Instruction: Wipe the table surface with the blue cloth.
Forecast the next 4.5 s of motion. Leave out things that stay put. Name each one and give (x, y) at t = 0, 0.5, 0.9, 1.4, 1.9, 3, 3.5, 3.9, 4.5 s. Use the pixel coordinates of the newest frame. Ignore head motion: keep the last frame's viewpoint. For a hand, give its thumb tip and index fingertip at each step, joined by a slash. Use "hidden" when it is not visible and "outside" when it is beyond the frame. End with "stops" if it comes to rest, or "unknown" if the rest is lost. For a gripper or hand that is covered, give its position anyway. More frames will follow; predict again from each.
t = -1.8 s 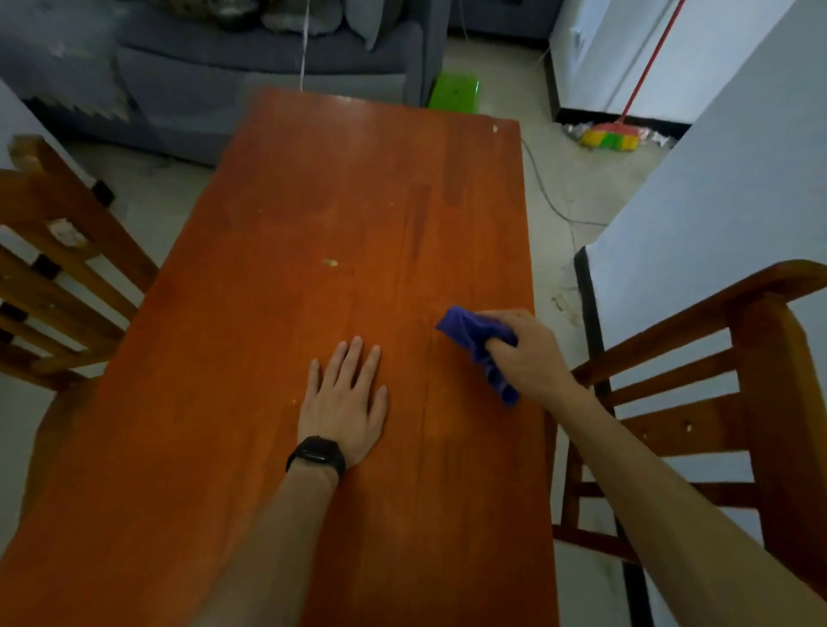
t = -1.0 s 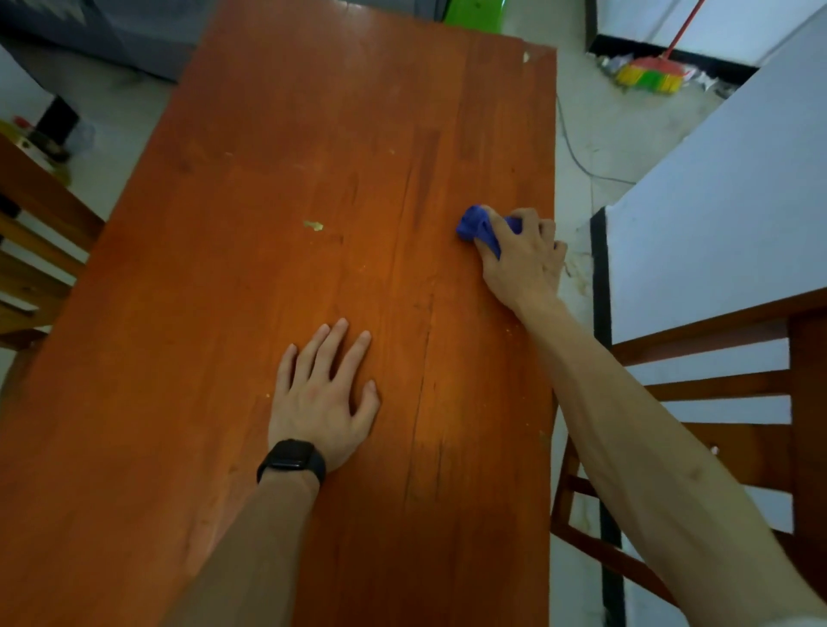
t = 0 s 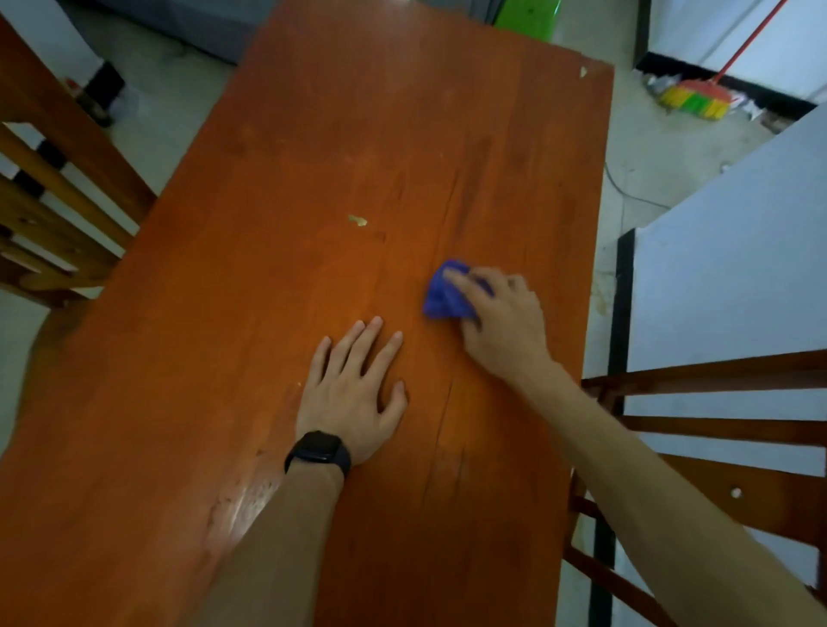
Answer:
blue cloth: (454, 291) (415, 174) (400, 337) outside outside outside outside outside outside
left hand: (398, 382)/(393, 332) (399, 375)/(392, 326) (373, 373)/(363, 342) (353, 507)/(354, 450) outside/(321, 594) outside outside outside outside
right hand: (466, 311)/(454, 271) (432, 189)/(419, 146) (428, 341)/(393, 326) outside outside outside outside outside outside

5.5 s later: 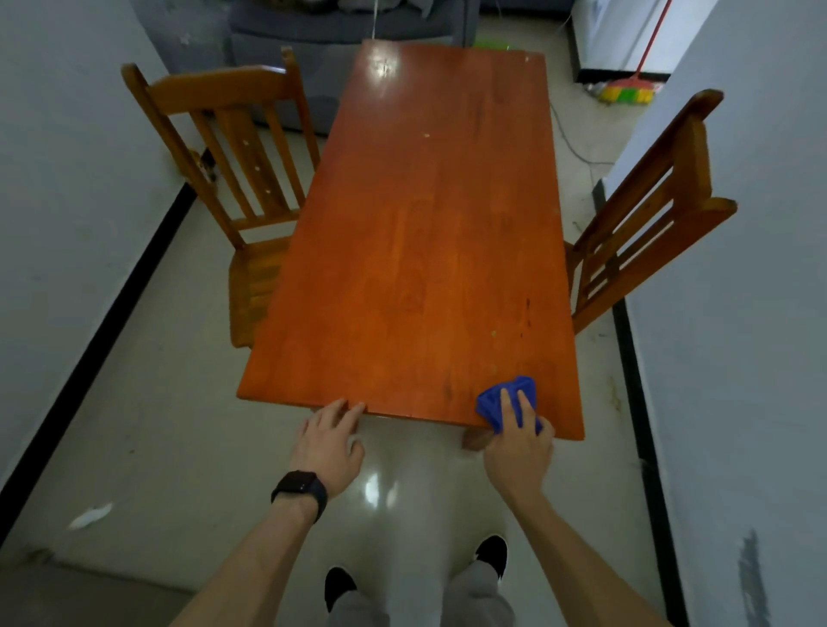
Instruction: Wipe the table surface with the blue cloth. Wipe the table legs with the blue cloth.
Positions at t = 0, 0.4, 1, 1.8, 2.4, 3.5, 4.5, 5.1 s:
blue cloth: (508, 403) (355, 386) (286, 540) outside (508, 607) (495, 459) (498, 449) (495, 446)
left hand: (363, 435)/(358, 395) (245, 429)/(251, 380) (260, 523)/(279, 486) (424, 613)/(440, 586) (467, 585)/(474, 565) (479, 431)/(488, 424) (468, 431)/(486, 419) (472, 438)/(486, 422)
right hand: (495, 456)/(502, 408) (347, 420)/(349, 376) (279, 553)/(279, 514) (443, 604)/(457, 566) (513, 608)/(508, 579) (494, 466)/(500, 451) (501, 459)/(489, 449) (497, 455)/(491, 440)

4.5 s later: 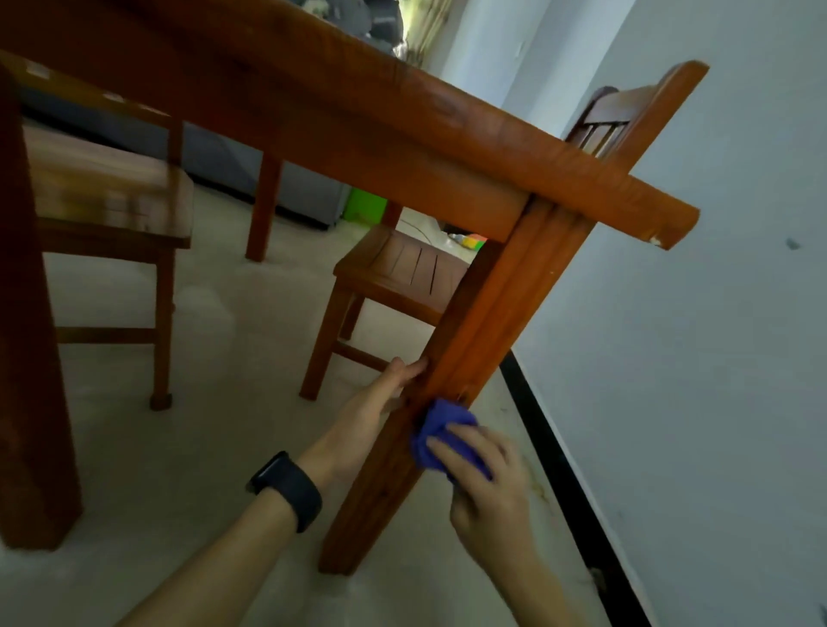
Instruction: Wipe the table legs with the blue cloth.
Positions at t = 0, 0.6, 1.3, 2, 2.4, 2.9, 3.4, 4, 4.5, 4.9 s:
blue cloth: (447, 438) (433, 452) (445, 449) (558, 370) (483, 370) (521, 349) (481, 411) (488, 389) (449, 444) (386, 523)
left hand: (398, 361)/(429, 356) (401, 390)/(424, 370) (403, 398)/(425, 378) (488, 355)/(472, 294) (481, 355)/(481, 296) (470, 355)/(456, 297) (471, 374)/(446, 315) (452, 365)/(447, 322) (386, 414)/(409, 407) (402, 420)/(416, 412)
right hand: (452, 469)/(430, 435) (436, 476)/(424, 440) (461, 444)/(453, 419) (566, 359)/(590, 344) (476, 380)/(490, 347) (514, 358)/(535, 325) (483, 410)/(501, 382) (468, 405)/(503, 372) (436, 468)/(448, 427) (397, 552)/(378, 515)

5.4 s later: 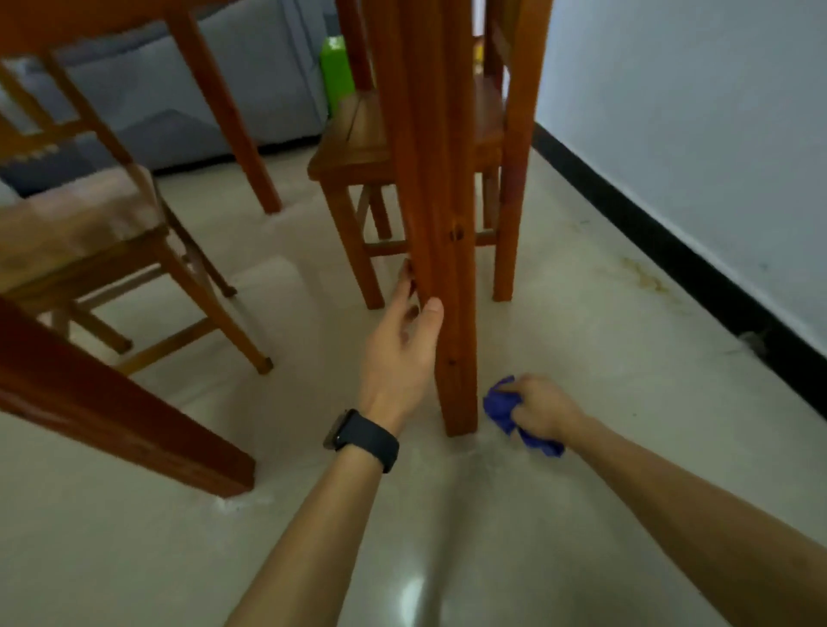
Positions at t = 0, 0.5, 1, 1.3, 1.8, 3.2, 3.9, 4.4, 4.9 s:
blue cloth: (514, 414) (479, 340) (478, 361) (505, 399) (497, 456) (448, 414) (326, 216) (419, 359) (408, 305)
left hand: (436, 295)/(409, 259) (478, 304)/(419, 265) (468, 314)/(417, 277) (468, 314)/(409, 281) (470, 311)/(411, 277) (421, 335)/(422, 302) (333, 215)/(272, 156) (412, 346)/(411, 310) (416, 313)/(402, 275)
right hand: (514, 411)/(493, 398) (482, 355)/(475, 326) (481, 382)/(471, 351) (512, 394)/(499, 389) (489, 437)/(491, 446) (448, 397)/(438, 390) (426, 153)/(487, 64) (415, 232)/(439, 172) (428, 283)/(436, 235)

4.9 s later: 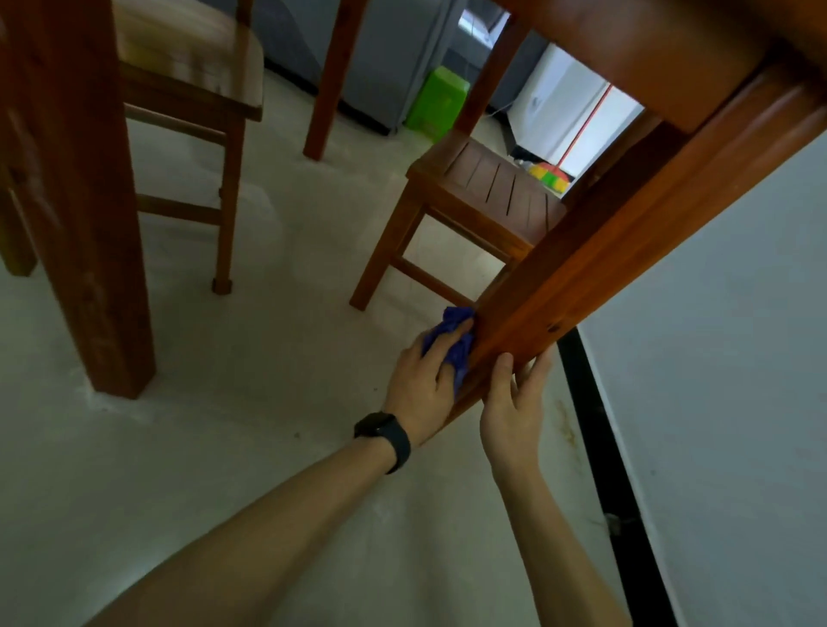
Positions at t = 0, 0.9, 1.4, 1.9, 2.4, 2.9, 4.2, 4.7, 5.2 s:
blue cloth: (451, 343) (394, 386) (361, 438) (355, 469) (346, 494) (334, 511) (421, 452) (353, 497) (393, 510)
left hand: (453, 354)/(462, 316) (397, 379)/(404, 352) (371, 429)/(372, 409) (373, 459)/(375, 445) (347, 480)/(360, 461) (351, 487)/(352, 496) (436, 425)/(461, 374) (448, 411)/(462, 366) (436, 399)/(444, 368)
right hand: (504, 344)/(549, 318) (460, 380)/(509, 361) (453, 390)/(503, 371) (440, 407)/(479, 391) (419, 453)/(433, 444) (350, 495)/(366, 478) (411, 455)/(412, 444) (348, 504)/(346, 489) (396, 495)/(402, 489)

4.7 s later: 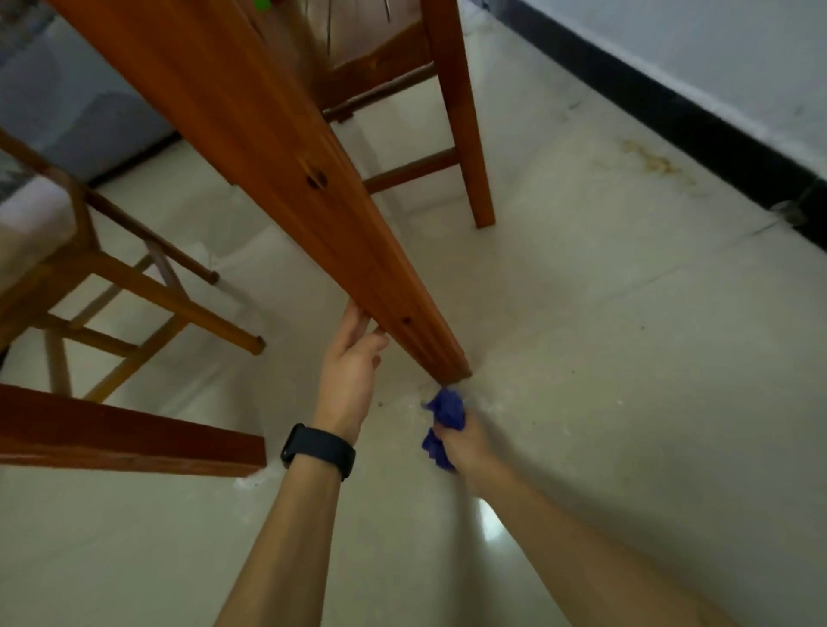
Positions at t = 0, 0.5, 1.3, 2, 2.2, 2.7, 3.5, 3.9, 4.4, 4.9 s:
blue cloth: (443, 423) (458, 421) (306, 251) (442, 346) (340, 392) (103, 480) (79, 462) outside outside outside
left hand: (386, 327)/(362, 276) (360, 330)/(358, 289) (258, 265)/(291, 242) (293, 277)/(328, 258) (324, 394)/(334, 372) (75, 456)/(87, 434) outside outside outside outside
right hand: (441, 433)/(434, 420) (455, 406)/(450, 400) (330, 299)/(299, 247) (454, 359)/(432, 331) (358, 408)/(315, 382) (78, 479)/(44, 431) (83, 443)/(25, 440) outside outside outside

